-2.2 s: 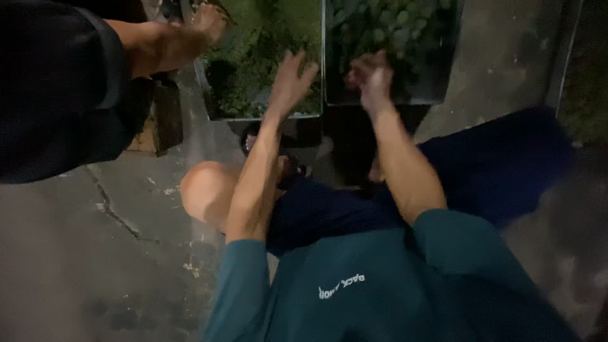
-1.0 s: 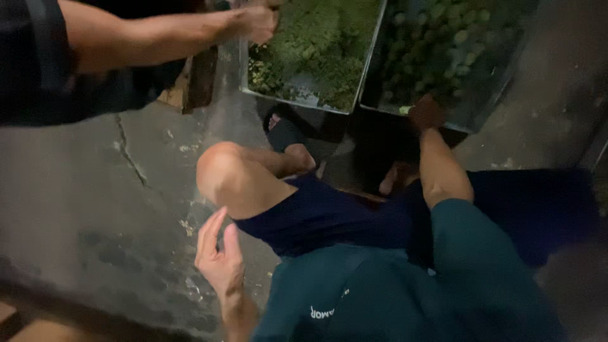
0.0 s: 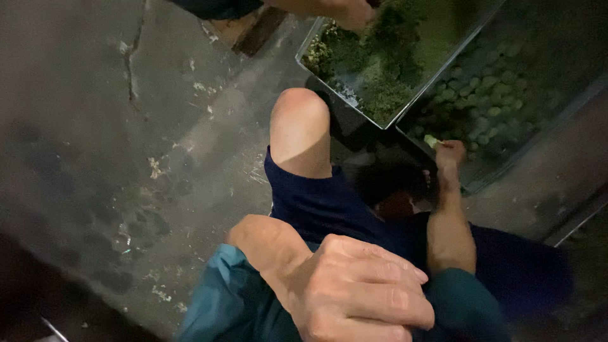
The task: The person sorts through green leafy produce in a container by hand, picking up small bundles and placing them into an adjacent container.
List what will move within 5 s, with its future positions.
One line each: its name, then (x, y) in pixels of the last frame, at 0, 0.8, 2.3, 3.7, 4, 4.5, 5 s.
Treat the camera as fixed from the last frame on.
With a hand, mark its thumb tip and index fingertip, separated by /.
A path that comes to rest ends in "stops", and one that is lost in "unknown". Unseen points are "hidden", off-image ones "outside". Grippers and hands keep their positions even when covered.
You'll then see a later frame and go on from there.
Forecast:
pale green vegetable scrap: (431, 141) (429, 106) hidden hidden hidden hidden hidden
left hand: outside/(394, 329) (244, 171)/(240, 171) (384, 88)/(388, 55) (368, 100)/(366, 69) (398, 68)/(377, 62) (411, 46)/(398, 64) (406, 54)/(395, 65)
right hand: (437, 143)/(441, 147) (432, 112)/(435, 107) (400, 100)/(406, 91) (372, 123)/(373, 120) (400, 85)/(402, 80) (410, 81)/(412, 76) (419, 66)/(411, 85)

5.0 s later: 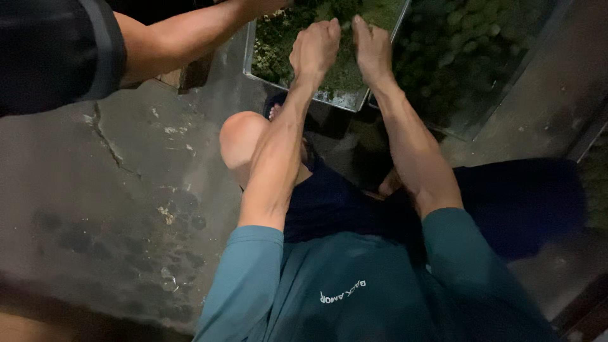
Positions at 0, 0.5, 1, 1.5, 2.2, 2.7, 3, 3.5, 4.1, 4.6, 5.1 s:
small ball of chopped greens: hidden hidden (361, 35) (373, 48) (380, 44) (385, 42) (388, 40) (359, 36) (367, 53) hidden hidden
left hand: (335, 22)/(331, 36) (326, 21)/(323, 32) (354, 6)/(355, 25) (343, 27)/(347, 21) (335, 9)/(332, 31) (338, 14)/(336, 40) (333, 5)/(345, 7) (346, 23)/(353, 20) (340, 13)/(351, 21) (333, 9)/(338, 34) outside/(329, 29)
right hand: (357, 25)/(359, 47) (360, 24)/(364, 48) (378, 18)/(368, 17) (379, 31)/(370, 27) (349, 33)/(350, 30) (380, 19)/(378, 49) (400, 23)/(390, 18) (361, 42)/(366, 34) (375, 34)/(375, 41) (384, 20)/(378, 48) (392, 26)/(385, 55)

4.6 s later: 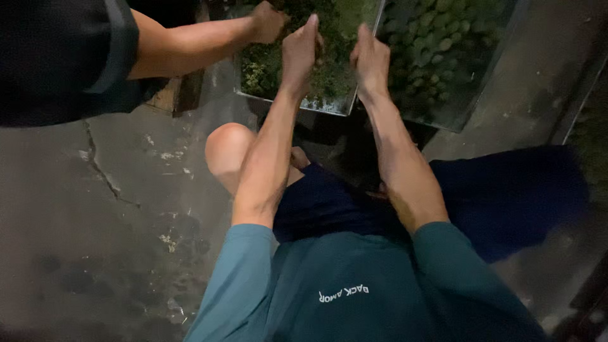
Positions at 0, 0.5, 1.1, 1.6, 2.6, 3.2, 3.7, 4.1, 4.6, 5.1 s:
small ball of chopped greens: hidden hidden hidden (360, 64) (362, 78) hidden hidden hidden hidden hidden
small ball of chopped greens: hidden hidden hidden (304, 48) (299, 33) hidden hidden hidden hidden hidden
left hand: (313, 27)/(320, 48) (309, 18)/(311, 45) (307, 15)/(306, 45) (292, 20)/(304, 42) (285, 7)/(299, 16) (383, 63)/(365, 54) (286, 88)/(275, 58) (238, 91)/(233, 68) (237, 83)/(230, 61) (258, 79)/(250, 58)
right hand: (361, 32)/(359, 58) (369, 37)/(366, 64) (367, 34)/(364, 59) (373, 34)/(363, 56) (368, 59)/(357, 67) (416, 83)/(419, 80) (298, 74)/(292, 56) (282, 105)/(279, 98) (332, 126)/(320, 119) (343, 126)/(340, 122)

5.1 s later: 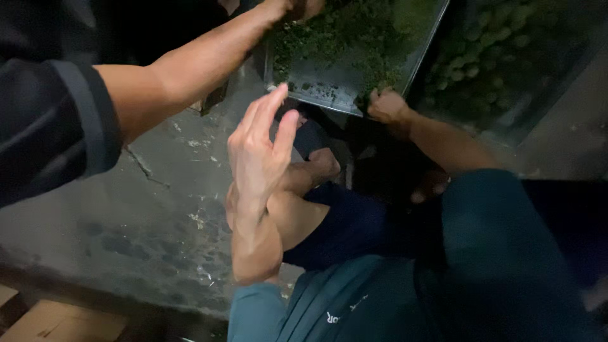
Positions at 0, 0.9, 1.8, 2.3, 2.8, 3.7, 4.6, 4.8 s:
small ball of chopped greens: (365, 100) (357, 44) (361, 55) (375, 48) (389, 40) hidden (438, 61) hidden
left hand: (292, 111)/(283, 85) (345, 25)/(347, 52) (345, 47)/(337, 42) (355, 41)/(343, 46) (367, 28)/(352, 32) (373, 24)/(361, 14) (384, 42)/(391, 49) (377, 26)/(370, 60)
right hand: (377, 113)/(374, 106) (360, 63)/(370, 55) (372, 54)/(385, 50) (370, 54)/(385, 53) (386, 43)/(397, 49) (395, 44)/(398, 52) (455, 50)/(440, 50) (444, 46)/(431, 78)

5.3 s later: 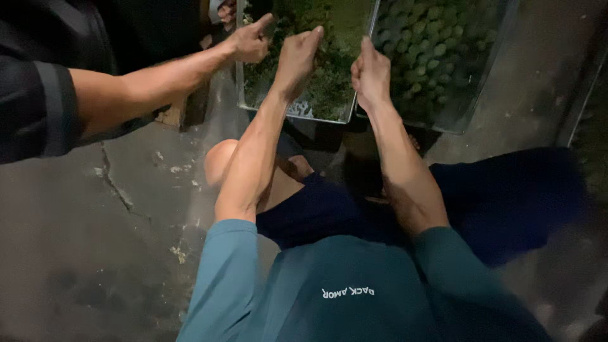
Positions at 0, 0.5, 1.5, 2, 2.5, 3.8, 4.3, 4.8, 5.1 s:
small ball of chopped greens: hidden hidden (359, 85) (354, 111) hidden (376, 98) (376, 93) hidden hidden
small ball of chopped greens: hidden hidden (293, 47) (304, 69) hidden hidden hidden hidden hidden
left hand: (318, 33)/(315, 55) (312, 33)/(308, 60) (285, 23)/(299, 40) (304, 44)/(312, 53) (324, 63)/(334, 62) (303, 51)/(293, 31) (309, 50)/(297, 29) (307, 55)/(295, 32) (306, 60)/(294, 34)
right hand: (365, 44)/(362, 66) (338, 55)/(340, 69) (366, 72)/(357, 74) (360, 95)/(355, 98) (328, 86)/(334, 59) (389, 71)/(377, 86) (387, 78)/(373, 88) (349, 82)/(350, 86) (312, 108)/(310, 96)

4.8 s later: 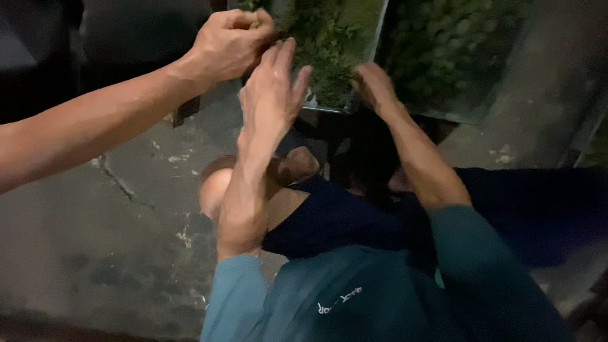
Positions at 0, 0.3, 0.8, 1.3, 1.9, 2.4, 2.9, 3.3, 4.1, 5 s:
clump of chopped greens: hidden hidden (344, 103) (315, 80) (325, 61) (328, 58) (328, 55) (326, 57) stops
left hand: (307, 68)/(290, 38) (306, 74)/(289, 40) (305, 82)/(287, 53) (304, 34)/(313, 56) (309, 36)/(305, 58) (317, 58)/(307, 58) (317, 52)/(309, 60) (318, 55)/(311, 49) (318, 39)/(310, 61) (309, 37)/(304, 64)
right hand: (359, 66)/(359, 69) (316, 95)/(313, 80) (346, 108)/(346, 104) (314, 95)/(312, 48) (340, 59)/(346, 67) (343, 61)/(348, 60) (333, 60)/(342, 62) (338, 63)/(347, 69) (339, 67)/(332, 55) (332, 49)/(347, 59)

